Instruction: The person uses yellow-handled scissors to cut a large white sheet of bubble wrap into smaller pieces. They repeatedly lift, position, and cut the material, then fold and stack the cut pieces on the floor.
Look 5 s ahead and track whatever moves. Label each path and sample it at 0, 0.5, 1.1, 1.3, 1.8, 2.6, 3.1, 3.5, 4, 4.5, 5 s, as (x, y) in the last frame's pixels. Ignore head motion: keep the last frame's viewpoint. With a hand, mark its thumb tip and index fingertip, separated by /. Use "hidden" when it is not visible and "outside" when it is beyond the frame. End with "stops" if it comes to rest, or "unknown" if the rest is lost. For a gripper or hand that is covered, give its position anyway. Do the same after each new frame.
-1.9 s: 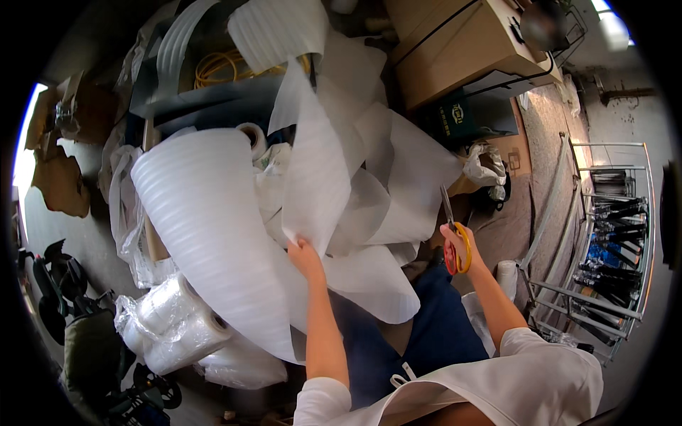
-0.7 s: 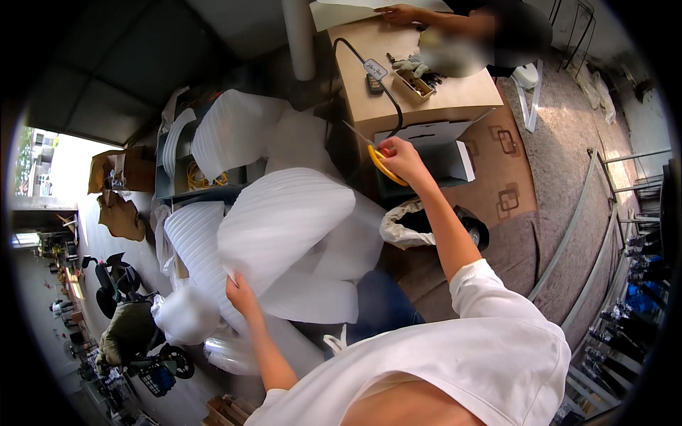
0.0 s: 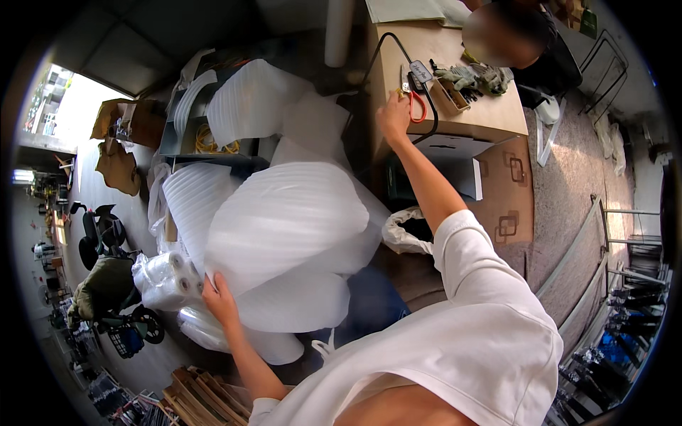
yellow and red handled scissors: (409, 96) (337, 214) stops
white foam wrap sheet: (286, 232) (244, 306) (200, 343) (185, 352) (180, 334) (173, 301) (156, 314) (155, 335) (165, 347) (202, 328) (204, 335)
left hand: (217, 274)/(213, 268) (186, 307)/(181, 296) (147, 335)/(145, 326) (128, 337)/(125, 326) (97, 330)/(93, 315) (105, 263)/(108, 261) (85, 286)/(88, 279) (76, 276)/(78, 268) (88, 273)/(88, 267) (151, 292)/(156, 288) (157, 309)/(160, 304)
right hand: (383, 107)/(389, 98) outside unknown

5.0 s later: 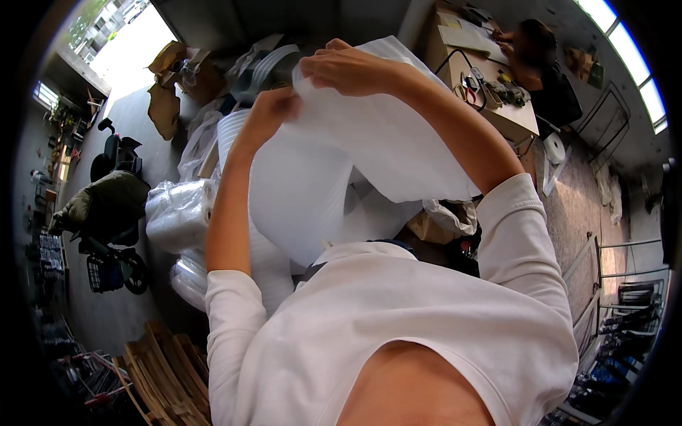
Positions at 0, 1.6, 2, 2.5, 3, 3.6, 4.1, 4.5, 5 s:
white foam wrap sheet: (336, 144) (311, 137) (315, 142) (302, 178) (247, 199) (303, 168) (309, 178) (257, 193) (311, 161)
left hand: (298, 104)/(300, 106) (281, 94)/(276, 94) (277, 118)/(279, 117) (213, 104)/(214, 107) (253, 103)/(252, 99) (279, 128)/(277, 129) (269, 101)/(272, 107) (155, 115)/(156, 116) (272, 118)/(263, 119)
right hand: (323, 78)/(316, 78) (303, 93)/(304, 100) (299, 100)/(295, 104) (352, 165)/(349, 164) (362, 131)/(356, 125) (294, 106)/(278, 114) (308, 120)/(305, 118) (437, 208)/(429, 201) (348, 104)/(339, 97)

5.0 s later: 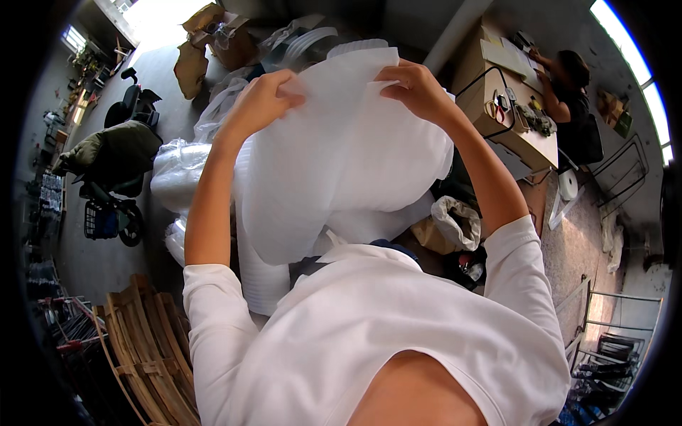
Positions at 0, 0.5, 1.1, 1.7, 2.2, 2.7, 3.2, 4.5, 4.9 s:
white foam wrap sheet: (336, 144) (325, 144) (265, 169) (310, 128) (311, 139) (223, 180) (347, 141) (412, 195) (415, 174)
left hand: (305, 93)/(294, 93) (314, 86)/(315, 86) (186, 70)/(188, 71) (277, 99)/(275, 98) (302, 85)/(303, 86) (111, 98)/(112, 97) (332, 70)/(326, 68) (120, 147)/(119, 146) (239, 132)/(237, 140)
right hand: (383, 95)/(376, 86) (339, 90)/(332, 80) (431, 197)/(430, 190) (372, 84)/(363, 76) (334, 86)/(325, 77) (451, 238)/(447, 236) (336, 109)/(329, 102) (443, 209)/(438, 206) (364, 175)/(359, 176)

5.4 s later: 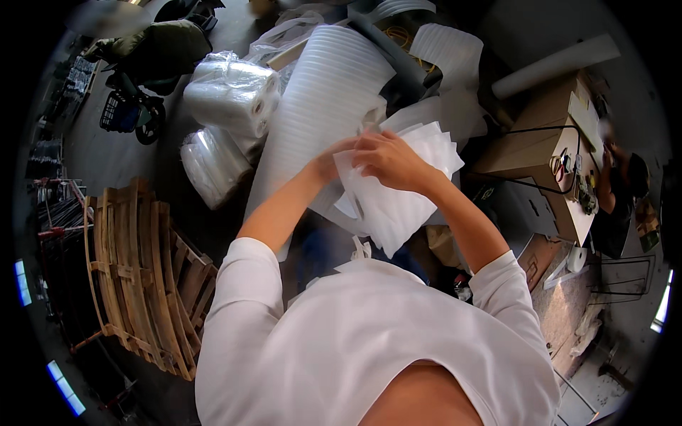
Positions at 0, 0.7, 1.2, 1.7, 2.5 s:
white foam wrap sheet: (396, 192) (317, 171) (286, 156) (233, 109) (233, 109)
left hand: (361, 127)/(382, 139) (259, 157)/(260, 148) (214, 147)/(207, 147) (242, 155)/(242, 150) (364, 221)/(366, 222)
right hand: (369, 170)/(362, 165) (315, 105)/(318, 114) (254, 103)/(259, 96) (287, 87)/(299, 85) (370, 196)/(368, 195)

